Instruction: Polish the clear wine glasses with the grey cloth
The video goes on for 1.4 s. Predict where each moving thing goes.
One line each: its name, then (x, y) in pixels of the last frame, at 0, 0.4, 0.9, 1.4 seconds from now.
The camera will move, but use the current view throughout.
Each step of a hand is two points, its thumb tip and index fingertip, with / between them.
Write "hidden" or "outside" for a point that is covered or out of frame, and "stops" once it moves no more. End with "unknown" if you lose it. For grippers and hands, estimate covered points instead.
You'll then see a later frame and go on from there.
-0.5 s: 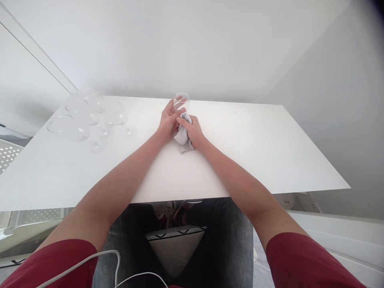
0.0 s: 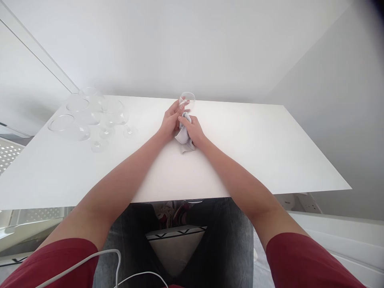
grey cloth: (184, 134) (183, 134) (188, 135) (193, 127)
small clear wine glass: (187, 106) (197, 105) (223, 110) (235, 110)
left hand: (185, 105)/(188, 99) (185, 105)/(188, 101) (183, 103)/(187, 108) (165, 98)/(171, 106)
right hand: (176, 114)/(181, 126) (176, 115)/(182, 127) (185, 111)/(189, 126) (186, 108)/(190, 120)

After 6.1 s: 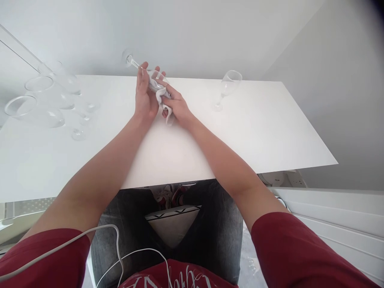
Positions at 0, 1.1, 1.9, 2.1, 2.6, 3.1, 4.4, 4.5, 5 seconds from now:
grey cloth: (161, 96) (169, 95) (171, 102) (174, 98) (188, 93) (165, 94) (179, 90) (183, 86) (187, 88)
small clear wine glass: (147, 74) (156, 82) (159, 83) (160, 80) (175, 91) (166, 96) (175, 87) (173, 85) (184, 92)
left hand: (141, 68)/(148, 65) (158, 76)/(159, 74) (157, 76)/(161, 76) (161, 80)/(158, 76) (165, 85)/(172, 95) (178, 100)/(169, 109) (171, 92)/(171, 103) (169, 90)/(170, 101) (181, 105)/(171, 117)
right hand: (159, 92)/(154, 90) (164, 88)/(167, 94) (164, 95)/(164, 89) (167, 90)/(167, 92) (189, 81)/(184, 84) (173, 96)/(161, 91) (182, 80)/(170, 80) (187, 78)/(180, 73) (190, 83)/(185, 85)

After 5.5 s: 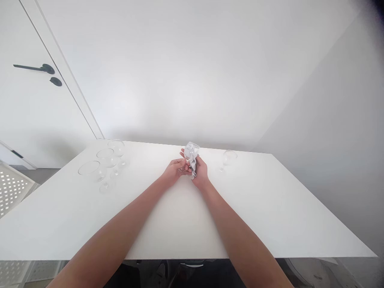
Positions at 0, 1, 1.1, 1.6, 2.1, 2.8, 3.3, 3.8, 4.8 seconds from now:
grey cloth: (192, 158) (183, 171) (181, 171) (177, 169) (181, 172) (180, 172) (183, 167) (187, 168) (194, 162)
small clear wine glass: (190, 154) (179, 156) (180, 156) (172, 152) (179, 154) (178, 153) (177, 152) (175, 150) (183, 152)
left hand: (188, 159)/(187, 169) (178, 151)/(184, 151) (179, 150)/(184, 150) (168, 145)/(175, 145) (177, 148)/(182, 147) (175, 148)/(181, 148) (171, 147)/(176, 145) (175, 151)/(172, 142) (182, 160)/(179, 145)
right hand: (193, 153)/(183, 155) (179, 163)/(179, 156) (174, 166)/(177, 155) (173, 162)/(176, 169) (177, 165)/(177, 167) (174, 165)/(177, 170) (179, 161)/(180, 164) (188, 154)/(185, 158) (197, 154)/(194, 158)

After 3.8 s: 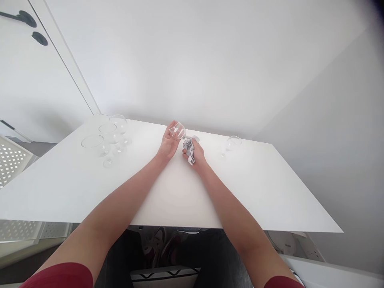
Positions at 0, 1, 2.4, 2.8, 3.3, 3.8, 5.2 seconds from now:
grey cloth: (189, 150) (196, 145) (195, 155) (181, 160) (181, 160) (184, 152) (195, 148)
small clear wine glass: (179, 132) (187, 135) (183, 136) (183, 136) (192, 140) (205, 140) (223, 144)
left hand: (180, 132)/(176, 123) (187, 141)/(184, 126) (179, 129)/(178, 123) (184, 134)/(181, 124) (193, 142)/(192, 128) (188, 134)/(190, 133) (188, 134)/(190, 139)
right hand: (192, 137)/(188, 140) (201, 138)/(197, 141) (199, 134)/(201, 151) (175, 157)/(178, 163) (176, 160)/(181, 165) (180, 154)/(184, 159) (194, 149)/(195, 153)

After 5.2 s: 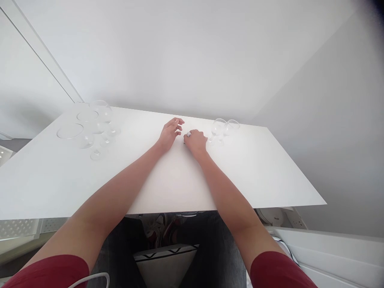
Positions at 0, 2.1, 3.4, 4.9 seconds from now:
grey cloth: (188, 135) (187, 131) (184, 136) (183, 125)
large clear wine glass: (77, 137) (182, 118) (160, 118) (171, 118)
left hand: (179, 119)/(182, 126) (178, 120)/(180, 120) (154, 110)/(162, 115) (162, 110)/(172, 115)
right hand: (188, 136)/(190, 140) (181, 121)/(184, 127) (182, 121)/(183, 129) (190, 118)/(195, 127)

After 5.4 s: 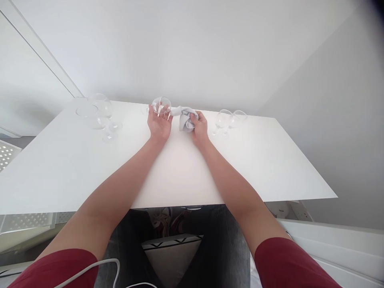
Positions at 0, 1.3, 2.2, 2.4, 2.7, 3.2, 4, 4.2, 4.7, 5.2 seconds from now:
grey cloth: (187, 119) (177, 119) (187, 119) (188, 117) (194, 119) (195, 116) (184, 119) (190, 118) (195, 113) (190, 111)
large clear wine glass: (160, 108) (173, 111) (181, 112) (179, 114) (187, 116) (189, 129) (176, 123) (182, 123) (183, 119) (179, 116)
left hand: (149, 103)/(159, 104) (168, 104)/(176, 109) (180, 111)/(180, 107) (180, 111)/(180, 110) (187, 119)/(184, 110) (192, 119)/(187, 122) (176, 108)/(173, 119) (180, 108)/(179, 120) (185, 110)/(181, 117) (180, 108)/(175, 111)
right hand: (190, 112)/(192, 117) (172, 128)/(179, 104) (190, 116)/(190, 110) (187, 115)/(190, 109) (199, 112)/(199, 110) (198, 110)/(197, 110) (181, 122)/(181, 112) (188, 117)/(188, 109) (192, 111)/(194, 111) (185, 114)/(185, 114)

